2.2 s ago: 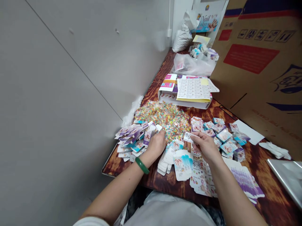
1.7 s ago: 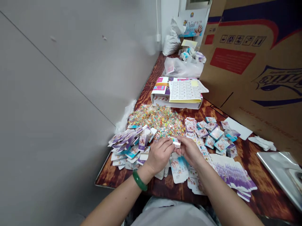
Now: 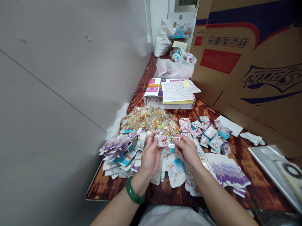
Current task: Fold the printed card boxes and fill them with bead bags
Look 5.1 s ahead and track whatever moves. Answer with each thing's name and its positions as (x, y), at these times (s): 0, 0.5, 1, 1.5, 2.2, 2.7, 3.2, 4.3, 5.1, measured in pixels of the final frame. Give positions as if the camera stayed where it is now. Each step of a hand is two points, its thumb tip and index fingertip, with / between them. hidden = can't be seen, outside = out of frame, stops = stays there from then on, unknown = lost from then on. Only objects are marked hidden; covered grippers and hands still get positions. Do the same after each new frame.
purple printed card box: (162, 141) (162, 144) (161, 143) (168, 147) (167, 143) (168, 145) (166, 144) (197, 132) hidden
folded nail sticker strip: hidden hidden hidden hidden hidden hidden hidden (189, 144) (192, 137)
left hand: (158, 137)/(159, 134) (155, 138)/(158, 136) (154, 138)/(159, 135) (165, 142)/(169, 144) (166, 142)/(168, 142) (167, 142)/(169, 138) (166, 144)/(169, 138) (166, 144)/(167, 144) (188, 141)/(178, 122)
right hand: (172, 139)/(175, 139) (167, 143)/(170, 146) (169, 143)/(170, 139) (172, 146)/(176, 152) (170, 142)/(168, 139) (168, 142)/(169, 140) (169, 144)/(167, 144) (189, 146)/(193, 141) (196, 140)/(194, 127)

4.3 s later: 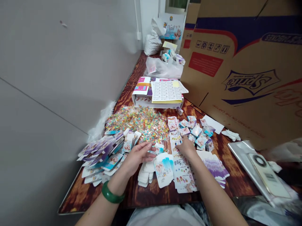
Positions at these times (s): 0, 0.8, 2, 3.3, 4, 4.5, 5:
folded nail sticker strip: (177, 143) (179, 137) (168, 133) (163, 140) (173, 139) (176, 137) (157, 145)
small clear bead bag: hidden hidden hidden hidden (143, 128) (146, 132) (156, 140)
left hand: (153, 144)/(155, 144) (175, 141)/(166, 122) (165, 138)/(164, 128) (159, 143)/(158, 145) (146, 135)/(150, 135) (146, 131)/(148, 131) (153, 147)/(159, 143)
right hand: (177, 145)/(180, 140) (183, 139)/(181, 126) (171, 132)/(172, 128) (161, 135)/(162, 140) (174, 139)/(176, 138) (176, 137)/(176, 137) (156, 149)/(153, 149)

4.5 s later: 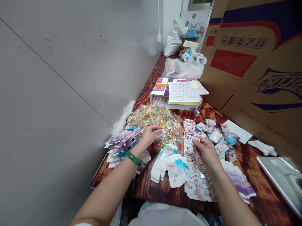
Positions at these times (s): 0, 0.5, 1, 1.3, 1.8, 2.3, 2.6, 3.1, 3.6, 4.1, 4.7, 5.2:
folded nail sticker strip: (191, 139) (171, 145) (178, 143) (179, 144) (183, 144) (185, 133) (182, 135) (179, 139) (173, 146) hidden hidden hidden
purple printed card box: hidden hidden hidden hidden (144, 132) (168, 137) (166, 141) (169, 149) (170, 151) (171, 146) stops
small clear bead bag: (161, 131) (170, 139) hidden hidden hidden hidden hidden hidden hidden hidden hidden hidden
left hand: (161, 130)/(163, 130) (167, 146)/(173, 143) (153, 139)/(154, 129) (149, 136)/(153, 134) (149, 136)/(153, 133) (164, 145)/(165, 133) (169, 144)/(170, 141) (168, 141)/(172, 145) (171, 144)/(172, 147) (170, 142)/(173, 143) (172, 142)/(173, 139) (173, 143)/(175, 140)
right hand: (191, 139)/(192, 139) (170, 148)/(167, 148) (175, 143)/(177, 144) (178, 143)/(180, 144) (181, 143)/(183, 143) (184, 133)/(183, 132) (180, 135)/(180, 134) (177, 142)/(176, 140) (175, 150)/(179, 157) (176, 145)/(179, 149) (177, 142)/(175, 137) (173, 140)/(174, 140)

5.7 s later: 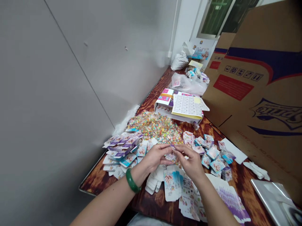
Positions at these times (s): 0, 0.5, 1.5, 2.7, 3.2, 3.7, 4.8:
purple printed card box: (171, 153) (199, 149) hidden hidden hidden hidden hidden
folded nail sticker strip: hidden (194, 174) (205, 168) (186, 156) (181, 155) (174, 152) (188, 150)
left hand: (173, 149)/(175, 148) (169, 148)/(171, 148) (180, 155)/(180, 155) (180, 156)/(188, 142) (174, 153)/(175, 160) (171, 152)/(170, 150) (168, 148)/(172, 149)
right hand: (174, 152)/(171, 150) (197, 154)/(201, 154) (208, 158)/(206, 148) (183, 156)/(184, 155) (195, 139)/(196, 141) (172, 155)/(172, 150) (188, 149)/(189, 149)

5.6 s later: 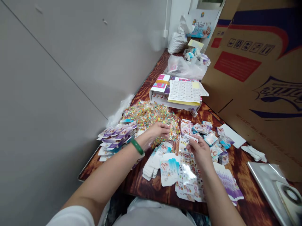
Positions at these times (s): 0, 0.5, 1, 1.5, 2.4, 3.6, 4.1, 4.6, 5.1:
folded nail sticker strip: (190, 139) (177, 136) (184, 138) (177, 137) (173, 137) hidden hidden hidden hidden
blue printed card box: (147, 134) (147, 134) (151, 130) (167, 142) stops
small clear bead bag: (169, 131) (173, 137) hidden hidden hidden hidden hidden hidden hidden
left hand: (170, 131)/(171, 131) (172, 136)/(172, 136) (151, 135)/(152, 126) (168, 146)/(170, 134) (169, 146)/(173, 139) (168, 140)/(168, 138) (167, 135)/(169, 135) (170, 138)/(171, 135) (169, 138)/(170, 134)
right hand: (189, 138)/(190, 136) (175, 138)/(175, 135) (183, 138)/(183, 137) (172, 138)/(174, 136) (171, 140)/(172, 136) (171, 140)/(170, 138) (170, 137)/(170, 138) (172, 137)/(172, 139) (172, 137)/(173, 139)

